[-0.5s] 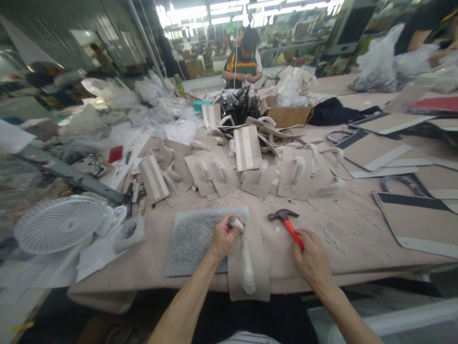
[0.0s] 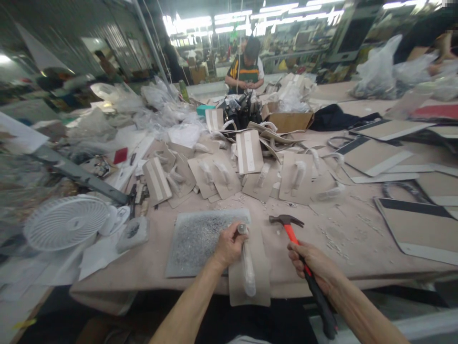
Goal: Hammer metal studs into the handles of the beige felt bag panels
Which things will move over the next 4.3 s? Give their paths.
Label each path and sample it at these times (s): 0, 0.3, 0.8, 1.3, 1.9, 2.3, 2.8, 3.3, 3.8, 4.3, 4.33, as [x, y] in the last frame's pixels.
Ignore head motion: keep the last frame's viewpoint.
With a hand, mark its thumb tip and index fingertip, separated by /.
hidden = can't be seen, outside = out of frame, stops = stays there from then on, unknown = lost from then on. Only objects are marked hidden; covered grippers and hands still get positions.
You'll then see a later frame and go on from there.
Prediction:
claw hammer with red and black handle: [301, 256] [284, 241] [279, 247] [293, 242] [301, 249] [301, 249] [301, 249] [299, 252] [316, 231] [338, 230] [309, 237]
cylindrical metal stud-setting punch: [243, 230] [244, 229] [245, 231] [245, 228] [222, 211] [243, 226] [242, 228] [247, 232] stops
beige felt bag panel with handle: [249, 266] [250, 264] [249, 267] [250, 264] [255, 258] [254, 272] [254, 273] [256, 275] stops
left hand: [246, 235]/[248, 228] [245, 234]/[249, 229] [246, 236]/[250, 231] [248, 237]/[249, 224] [230, 212]/[226, 208] [249, 231]/[246, 223] [249, 231]/[246, 226] [250, 238]/[253, 231] [251, 238]/[255, 237] stops
right hand: [290, 240]/[291, 246] [280, 244]/[285, 252] [279, 242]/[283, 251] [282, 245]/[276, 232] [260, 250]/[259, 246] [247, 256]/[254, 243] [256, 254]/[260, 242] [299, 253]/[300, 254] [304, 237]/[307, 248] [318, 238]/[315, 245] [308, 243]/[308, 251]

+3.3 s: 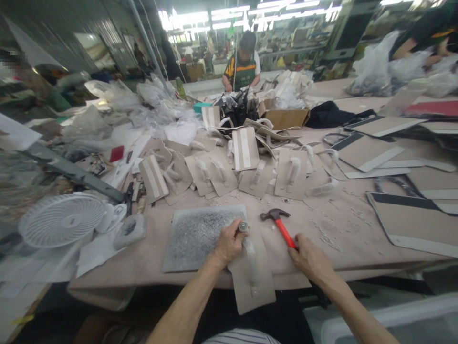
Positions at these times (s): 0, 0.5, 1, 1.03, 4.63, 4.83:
claw hammer with red and black handle: [292, 246] [305, 223] [325, 221] [299, 229] [284, 222] [284, 222]
right hand: [292, 247]/[294, 248] [294, 229]/[297, 240] [307, 229]/[304, 236] [298, 234]/[298, 242] [265, 160]/[271, 154] [273, 158]/[277, 156]

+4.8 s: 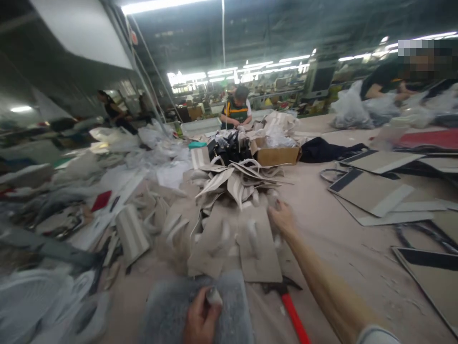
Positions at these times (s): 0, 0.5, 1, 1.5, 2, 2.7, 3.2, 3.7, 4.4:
claw hammer with red and black handle: [298, 325] [298, 325] [298, 325] [298, 325] outside outside outside [299, 340] outside
cylindrical metal stud-setting punch: hidden [210, 297] [189, 306] [227, 310] [225, 313] [232, 319] [233, 325] [232, 328] [184, 299]
beige felt bag panel with handle: [258, 245] [249, 249] outside outside outside outside outside outside outside
right hand: [267, 203]/[272, 200] [250, 244]/[256, 226] outside/[255, 299] outside [303, 343]/[308, 325] outside outside [293, 335]/[298, 343] outside

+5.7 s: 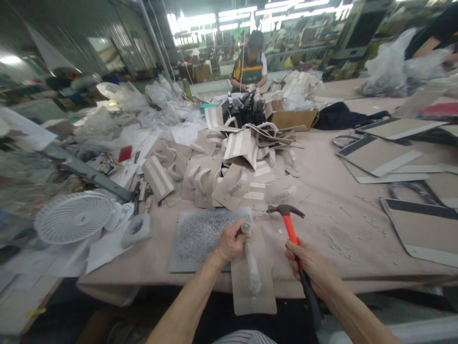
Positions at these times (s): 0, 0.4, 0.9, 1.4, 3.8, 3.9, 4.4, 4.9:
claw hammer with red and black handle: [296, 247] [290, 230] [287, 245] [300, 252] stops
cylindrical metal stud-setting punch: [245, 228] [246, 230] [245, 228] [242, 225] [218, 235] [214, 235] [221, 227] [243, 220]
beige felt bag panel with handle: [233, 186] [233, 186] [233, 186] [233, 186] [232, 190] [234, 192] [249, 258] [253, 264]
left hand: [246, 234]/[249, 228] [246, 234]/[249, 233] [246, 235]/[251, 230] [247, 231]/[246, 224] [222, 237]/[222, 233] [221, 238]/[220, 234] [227, 229]/[224, 222] [250, 223]/[246, 218]
right hand: [286, 240]/[290, 249] [291, 236]/[296, 244] [286, 251]/[288, 255] [259, 276]/[246, 269] [236, 179]/[240, 174] [239, 183]/[241, 175] [253, 267]/[251, 249] [265, 251]/[265, 241]

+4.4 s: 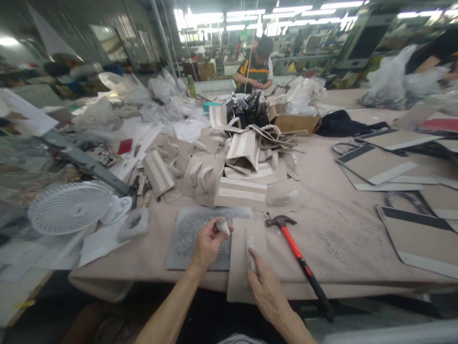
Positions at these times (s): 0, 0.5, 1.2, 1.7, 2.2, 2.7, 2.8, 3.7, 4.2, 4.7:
claw hammer with red and black handle: [298, 254] [298, 254] [295, 255] [282, 241] [285, 243] [288, 247] [294, 243] [306, 259] [306, 259] [300, 257]
cylindrical metal stud-setting punch: [223, 227] [244, 222] [247, 223] [246, 222] [249, 227] [249, 229] [250, 228] [232, 210] [246, 223] [248, 224]
beige felt bag panel with handle: [248, 260] [252, 266] [252, 268] [252, 266] [252, 267] [251, 269] [252, 266] [256, 268] stops
left hand: [229, 230]/[225, 223] [251, 226]/[247, 219] [251, 228]/[250, 222] [250, 228]/[250, 222] [251, 232]/[254, 229] [251, 233]/[255, 229] [251, 233]/[255, 230] [239, 214]/[234, 207] [252, 227]/[251, 222] [252, 230]/[253, 225]
right hand: [253, 269]/[250, 251] [265, 254]/[264, 244] [286, 246]/[289, 253] [278, 241]/[283, 252] [287, 245]/[294, 254] [288, 249]/[290, 256] [290, 248]/[293, 254] [252, 250]/[253, 236] [255, 253]/[259, 239] [297, 257]/[299, 262]

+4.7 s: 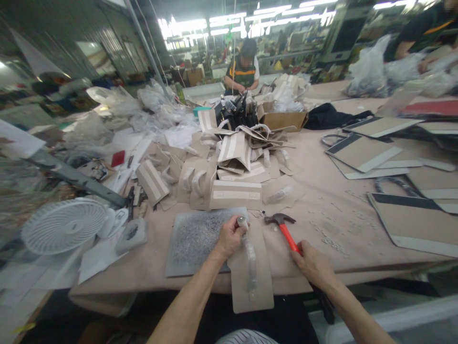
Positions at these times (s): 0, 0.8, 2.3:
claw hammer with red and black handle: [295, 249] [357, 213] [298, 249]
cylindrical metal stud-setting punch: [243, 223] [246, 228] [220, 239]
beige felt bag panel with handle: [251, 267] [252, 269] [239, 250]
left hand: [246, 228]/[247, 223] [247, 233]/[250, 228] [228, 246]/[226, 235]
right hand: [293, 250]/[295, 254] [316, 229]/[313, 230] [259, 245]/[251, 227]

